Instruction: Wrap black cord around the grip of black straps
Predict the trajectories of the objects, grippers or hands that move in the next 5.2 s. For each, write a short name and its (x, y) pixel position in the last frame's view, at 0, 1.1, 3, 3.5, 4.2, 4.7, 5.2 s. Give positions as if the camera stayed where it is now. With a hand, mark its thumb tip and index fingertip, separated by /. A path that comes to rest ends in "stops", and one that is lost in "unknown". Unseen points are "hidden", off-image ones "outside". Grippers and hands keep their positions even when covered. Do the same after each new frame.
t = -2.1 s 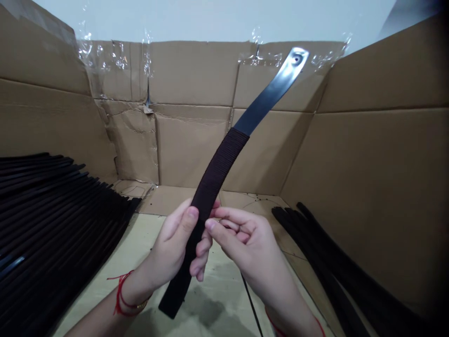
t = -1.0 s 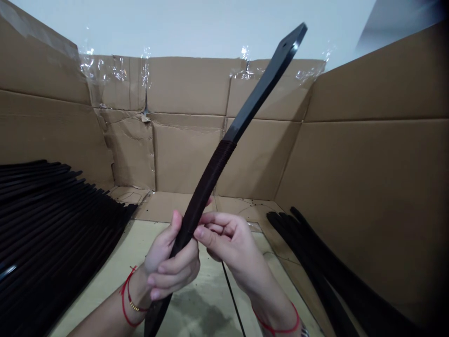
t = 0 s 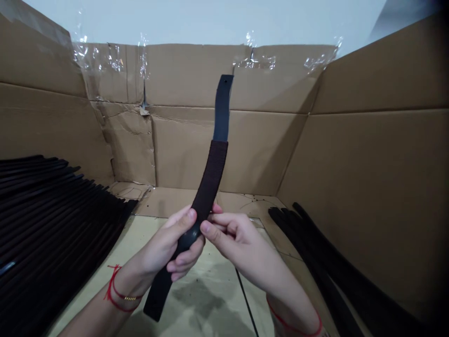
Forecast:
black strap with cord-wrapped grip: (209, 185) (186, 237) (166, 232) (177, 233) (178, 233) (182, 233) (184, 234)
black cord: (246, 298) outside (188, 248) (191, 320) stops
black thread snips: hidden (239, 255) (239, 255) (238, 255) (197, 275) stops
left hand: (196, 209)/(218, 210) (191, 243)/(195, 252) (170, 236)/(174, 242) (177, 243)/(183, 253) (179, 245)/(185, 254) (182, 250)/(186, 261) (184, 252)/(188, 262)
right hand: (196, 223)/(199, 241) (198, 258)/(200, 261) (232, 212)/(228, 235) (232, 250)/(239, 253) (190, 274)/(192, 285) (187, 275)/(195, 289) (189, 272)/(196, 290)

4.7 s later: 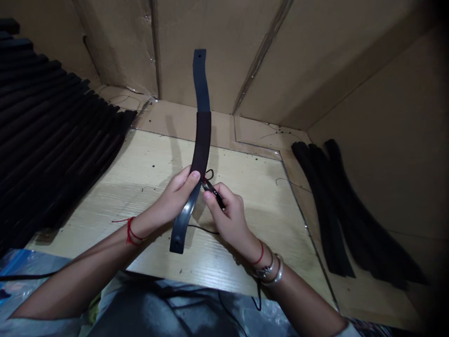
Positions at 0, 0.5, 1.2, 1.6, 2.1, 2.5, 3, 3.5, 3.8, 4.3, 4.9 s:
black strap with cord-wrapped grip: (201, 152) (204, 152) (212, 159) (214, 159) (210, 151) (198, 149) (206, 154) (204, 151) (204, 146) (183, 146) (195, 158)
black cord: (209, 231) (209, 231) (211, 234) (211, 235) (207, 238) (207, 238) (207, 238) (209, 241) (210, 241) (233, 252) (233, 252)
black thread snips: (215, 194) (217, 194) (230, 202) (232, 203) (218, 203) (212, 195) (214, 195) (226, 185) (229, 182) (236, 177) (240, 171)
left hand: (201, 169)/(203, 180) (204, 171)/(206, 181) (209, 180)/(217, 187) (210, 180)/(218, 188) (206, 177)/(212, 187) (199, 168)/(204, 179) (203, 176)/(210, 185) (200, 174)/(206, 181) (197, 173)/(201, 179) (186, 157)/(189, 167) (199, 167)/(199, 176)
right hand: (205, 193)/(211, 204) (208, 191)/(213, 205) (211, 192)/(224, 207) (212, 194)/(223, 206) (207, 204)/(213, 212) (203, 197)/(210, 205) (206, 196)/(212, 207) (206, 191)/(212, 211) (207, 192)/(215, 214) (230, 179)/(234, 176) (330, 218)/(340, 226)

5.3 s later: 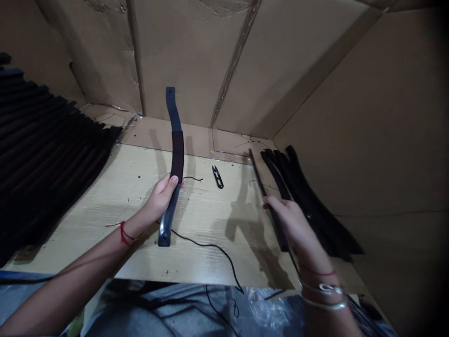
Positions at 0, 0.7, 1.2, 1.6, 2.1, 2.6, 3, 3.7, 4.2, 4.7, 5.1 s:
black strap with cord-wrapped grip: (177, 164) (180, 163) (180, 163) (179, 160) (184, 163) (180, 161) (173, 155) (176, 161) (178, 165) (169, 155) (170, 154)
black cord: (212, 244) (212, 244) (184, 236) (183, 233) (206, 239) stops
black thread snips: (217, 177) (217, 177) (217, 177) (217, 177) (217, 177) (219, 169) (221, 171) (204, 192) (208, 191) (187, 191) (187, 189)
bare black strap: (269, 201) (202, 206) stops
right hand: (265, 196)/(267, 213) (191, 184)/(202, 174) (191, 185)/(188, 190) (190, 183)/(186, 182) (190, 189)/(184, 184) (214, 167)/(213, 168) (219, 172)/(220, 171) (182, 187)/(185, 186) (184, 187)/(188, 187) (186, 186)/(187, 190) (183, 189)/(185, 189)

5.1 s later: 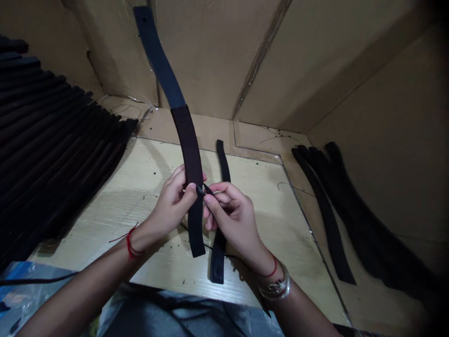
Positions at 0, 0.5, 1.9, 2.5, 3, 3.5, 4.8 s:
black strap with cord-wrapped grip: (190, 152) (190, 151) (193, 150) (193, 150) (200, 154) (210, 161) (200, 158)
black thread snips: (209, 194) (209, 196) (211, 202) (211, 202) (214, 201) (216, 202) (210, 202)
left hand: (198, 178)/(205, 181) (196, 183)/(204, 183) (194, 183)/(203, 184) (194, 184)/(203, 184) (196, 188)/(208, 189) (205, 194)/(212, 199) (184, 173)/(209, 177)
right hand: (204, 194)/(206, 194) (203, 194)/(212, 192) (204, 200)/(222, 207) (204, 198)/(223, 205) (205, 197)/(226, 204) (208, 196)/(229, 203) (208, 200)/(224, 202)

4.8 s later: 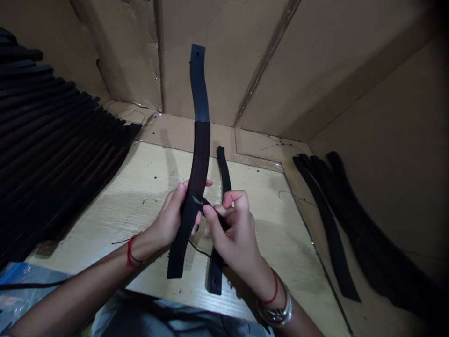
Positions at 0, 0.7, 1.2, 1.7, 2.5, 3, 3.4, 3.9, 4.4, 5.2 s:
black strap with cord-wrapped grip: (201, 164) (202, 165) (197, 163) (203, 169) (201, 170) (197, 170) (202, 171) (193, 168) (202, 172) (146, 126)
black thread snips: (209, 209) (209, 206) (207, 205) (218, 212) (218, 214) (209, 208) (210, 209) (209, 207) (218, 213) (219, 194)
left hand: (184, 179)/(209, 183) (198, 192)/(212, 189) (194, 198)/(204, 184) (205, 207)/(210, 193) (203, 204)/(208, 193) (200, 204)/(204, 188) (203, 208)/(209, 193) (197, 204)/(201, 186) (204, 202)/(210, 195) (155, 143)/(165, 157)
right hand: (207, 207)/(223, 210) (208, 208)/(224, 213) (206, 207)/(223, 212) (213, 204)/(228, 214) (212, 204)/(227, 215) (207, 209)/(221, 217) (207, 208)/(221, 215) (206, 208)/(222, 215) (212, 204)/(225, 213) (215, 191)/(226, 196)

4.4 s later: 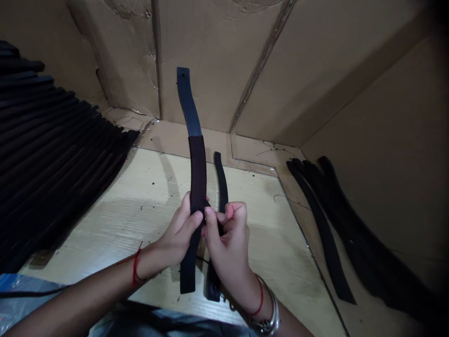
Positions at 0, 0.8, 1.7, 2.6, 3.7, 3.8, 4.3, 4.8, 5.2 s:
black strap with cord-wrapped grip: (199, 178) (145, 135) hidden hidden hidden hidden hidden hidden hidden
black thread snips: (215, 218) (215, 201) (218, 196) (218, 198) (216, 198) (217, 199) (245, 187) (252, 190) (256, 195)
bare black strap: (221, 225) (221, 225) (221, 225) (221, 225) (221, 225) (221, 225) (221, 225) (221, 225) (233, 233)
left hand: (200, 207)/(207, 200) (153, 151)/(162, 163) unknown
right hand: (209, 209)/(221, 218) (212, 196)/(222, 201) (214, 192)/(223, 193) (214, 194)/(220, 194) (212, 195)/(218, 195) (213, 194)/(219, 194) (243, 190)/(249, 178) (250, 195)/(252, 191) (214, 200)/(227, 201)

